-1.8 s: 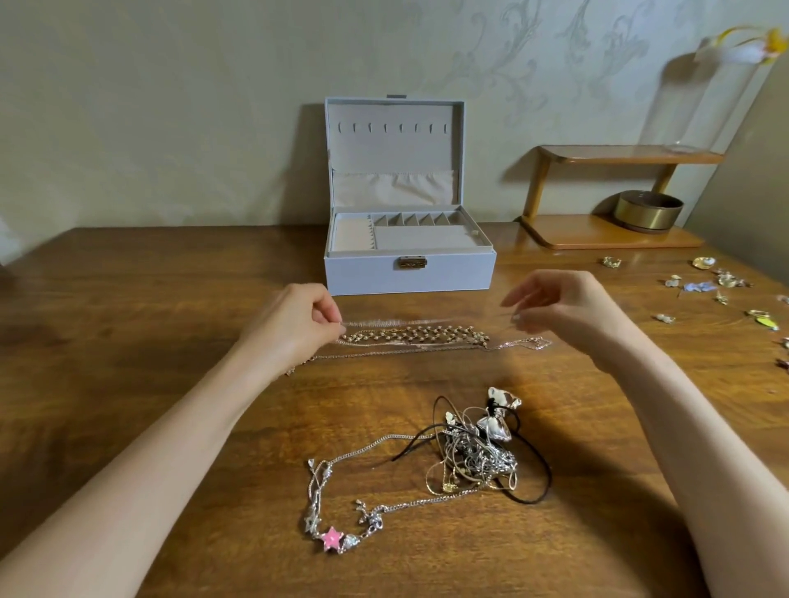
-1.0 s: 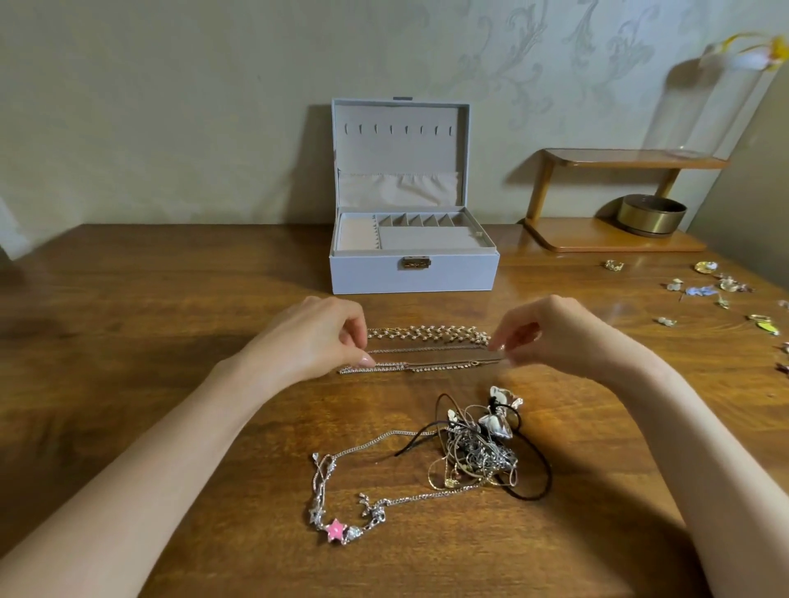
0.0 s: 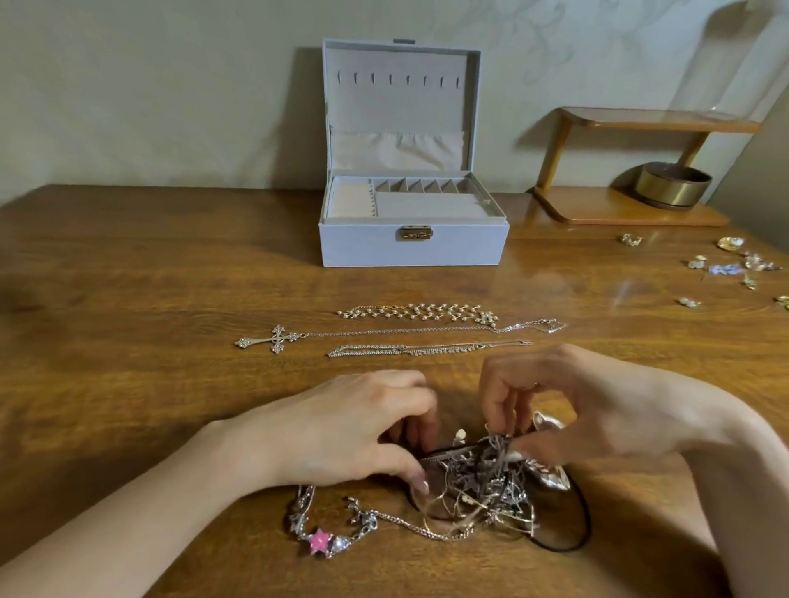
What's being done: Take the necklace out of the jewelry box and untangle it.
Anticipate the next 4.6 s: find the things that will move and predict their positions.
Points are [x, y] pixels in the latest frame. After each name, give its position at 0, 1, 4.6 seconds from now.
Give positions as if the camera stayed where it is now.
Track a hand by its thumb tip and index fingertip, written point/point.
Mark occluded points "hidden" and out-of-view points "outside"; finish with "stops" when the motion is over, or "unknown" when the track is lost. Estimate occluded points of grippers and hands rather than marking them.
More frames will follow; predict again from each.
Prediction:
tangled bunch of necklaces: [478, 485] [504, 477] [424, 431]
left hand: [444, 485]/[439, 448] [411, 396]/[400, 394] unknown
right hand: [505, 451]/[501, 434] [488, 470]/[487, 454] [439, 460]/[402, 400]

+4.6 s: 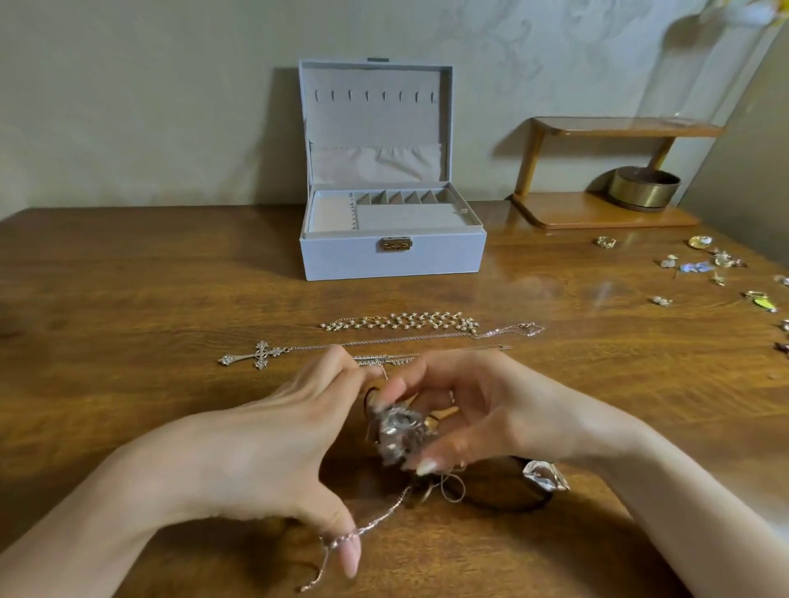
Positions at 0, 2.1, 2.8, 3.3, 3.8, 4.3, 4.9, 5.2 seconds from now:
tangled bunch of necklaces: [407, 438] [414, 448] [397, 456] [399, 469] [400, 460] [400, 463] [399, 455] [397, 446]
right hand: [417, 466]/[380, 408] [425, 429]/[440, 417] [419, 487]/[422, 443] [423, 469]/[426, 458] [423, 397]/[417, 393] [434, 428]/[439, 401] [394, 494]/[409, 454] [396, 436]/[420, 426]

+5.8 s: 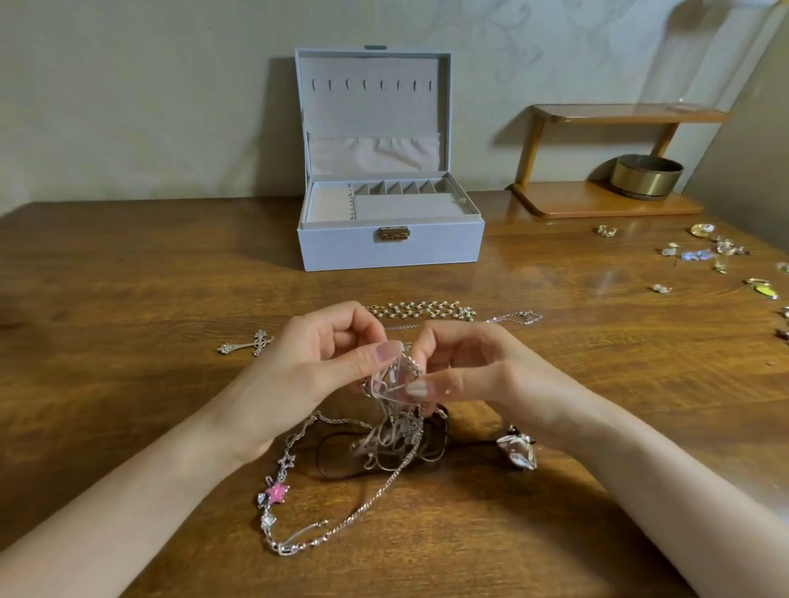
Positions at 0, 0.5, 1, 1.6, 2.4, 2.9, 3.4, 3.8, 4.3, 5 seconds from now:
tangled bunch of necklaces: [397, 429] [402, 444] [407, 443] [409, 448] [406, 445] [404, 450] [402, 448] [404, 449] [410, 447] [410, 447]
long silver chain with tag pendant: [401, 367] [397, 355] [415, 352] [435, 335] [439, 342] [436, 295] [455, 267] [466, 260] [456, 291] [390, 367]
left hand: [404, 351]/[392, 357] [403, 365]/[401, 343] [387, 375]/[401, 352] [408, 387]/[410, 379] [415, 376]/[416, 375] [367, 306]/[336, 335] [342, 285]/[337, 331] [362, 298]/[398, 356] [339, 280]/[374, 329] [371, 307]/[401, 341]
right hand: [412, 396]/[414, 387] [410, 362]/[411, 376] [424, 347]/[437, 358] [448, 312]/[451, 333] [442, 322]/[461, 339] [532, 248]/[558, 304] [605, 207]/[614, 252] [588, 217]/[570, 231] [581, 213]/[578, 267] [423, 338]/[407, 345]

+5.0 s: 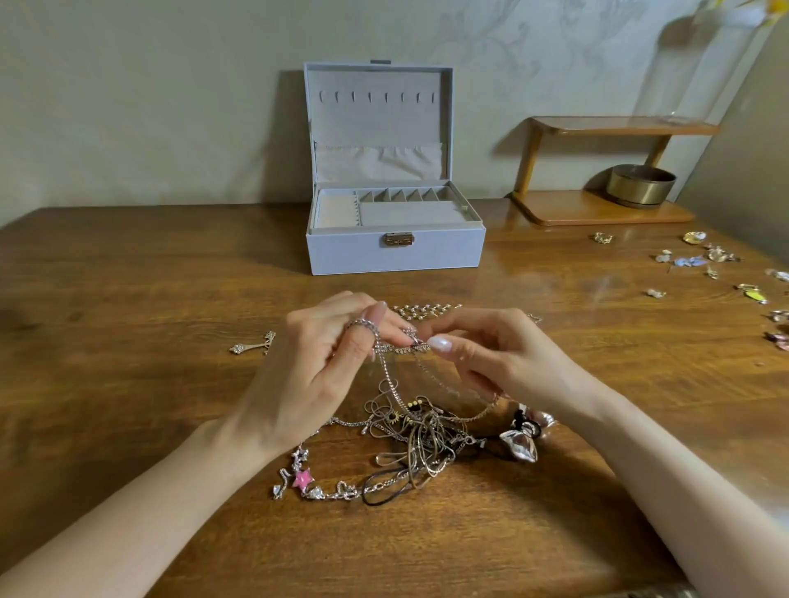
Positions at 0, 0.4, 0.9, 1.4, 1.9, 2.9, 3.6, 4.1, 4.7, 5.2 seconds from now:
tangled bunch of necklaces: [417, 440] [417, 440] [417, 440] [417, 440] [417, 440] [417, 440] [417, 440] [426, 448] [415, 497] [416, 495]
long silver chain with tag pendant: [401, 364] [403, 358] [406, 354] [436, 348] [430, 335] [416, 316] [413, 369] stops
left hand: [385, 306]/[411, 339] [392, 307]/[416, 344] [388, 311]/[418, 337] [387, 377]/[409, 367] [388, 317]/[392, 354] [316, 294]/[307, 296] [319, 378]/[300, 374] [419, 483]/[423, 429] [390, 475]/[384, 483] [417, 458]/[417, 433]
right hand: [432, 337]/[415, 344] [422, 355]/[426, 365] [429, 337]/[415, 351] [432, 341]/[444, 344] [469, 311]/[475, 345] [530, 313]/[533, 309] [523, 362]/[517, 355] [441, 427]/[426, 403] [455, 457]/[457, 442] [430, 426]/[427, 415]

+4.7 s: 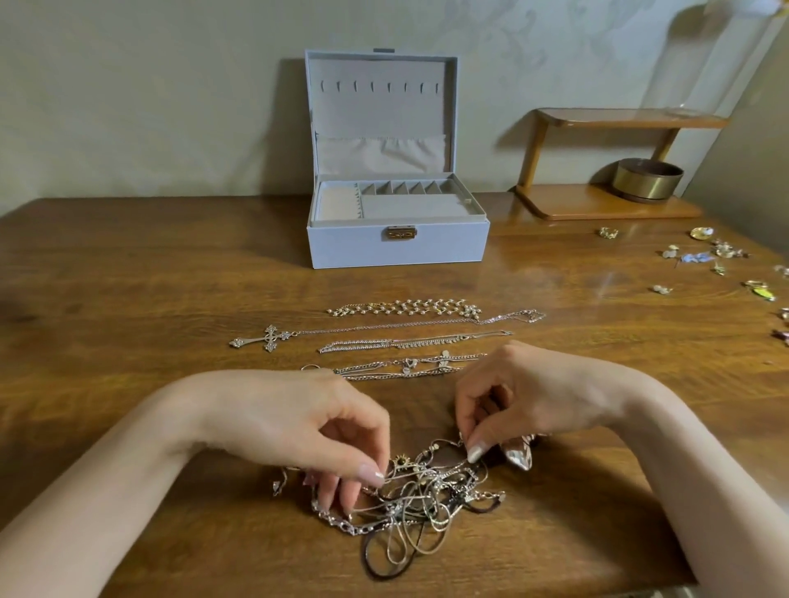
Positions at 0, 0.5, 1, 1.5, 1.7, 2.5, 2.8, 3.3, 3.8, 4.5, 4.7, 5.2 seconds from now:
tangled bunch of necklaces: [417, 496] [418, 493] [419, 478] [416, 468] [409, 457] [415, 468] [420, 470] [422, 482] [420, 478] [420, 463] stops
left hand: [391, 473]/[385, 481] [418, 455]/[419, 430] [428, 433]/[437, 412] [432, 361]/[437, 373] [427, 370]/[429, 375] [415, 524]/[414, 439] [402, 517]/[411, 466] [414, 486]/[406, 457] [392, 487]/[379, 469] [391, 477]/[417, 454] [392, 519]/[427, 438] [375, 522]/[402, 444]
right hand: [458, 455]/[459, 439] [432, 422]/[429, 412] [460, 318]/[475, 315] [462, 309]/[474, 310] [448, 346]/[448, 330] [447, 478]/[434, 442] [463, 480]/[470, 461] [457, 450]/[456, 444] [463, 465]/[449, 444] [467, 485]/[435, 438] [476, 503]/[429, 433] [456, 460]/[464, 441]

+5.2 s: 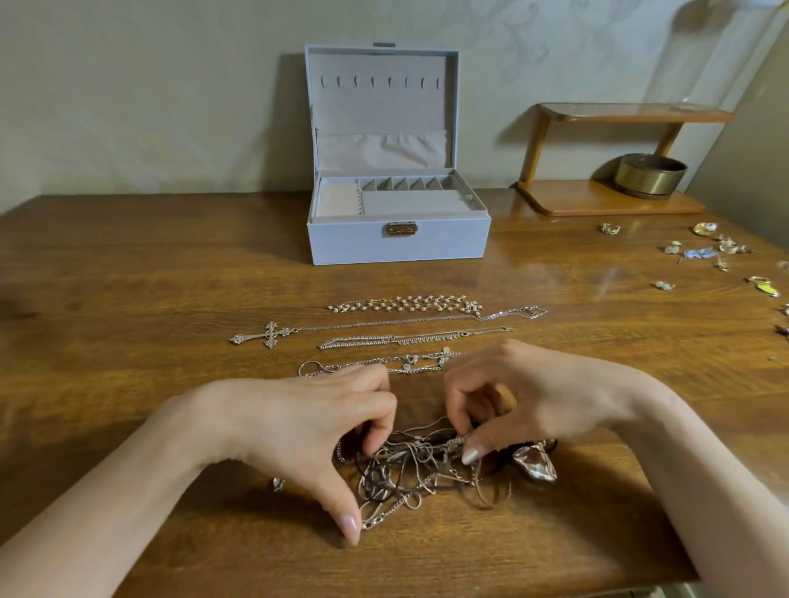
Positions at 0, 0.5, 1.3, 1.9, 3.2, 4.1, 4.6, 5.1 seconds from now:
tangled bunch of necklaces: [417, 464] [420, 443] [421, 449] [428, 448] [440, 445] [442, 443] [425, 438] [424, 456]
left hand: [375, 518]/[403, 440] [438, 420]/[435, 402] [422, 402]/[419, 396] [420, 392]/[422, 382] [450, 422]/[449, 413] [451, 412]/[457, 348] [398, 317]/[390, 327] [411, 393]/[395, 393]
right hand: [457, 456]/[465, 437] [437, 382]/[443, 378] [439, 409]/[437, 397] [450, 358]/[459, 358] [552, 265]/[540, 270] [457, 366]/[449, 366] [505, 477]/[479, 442] [561, 297]/[543, 300]

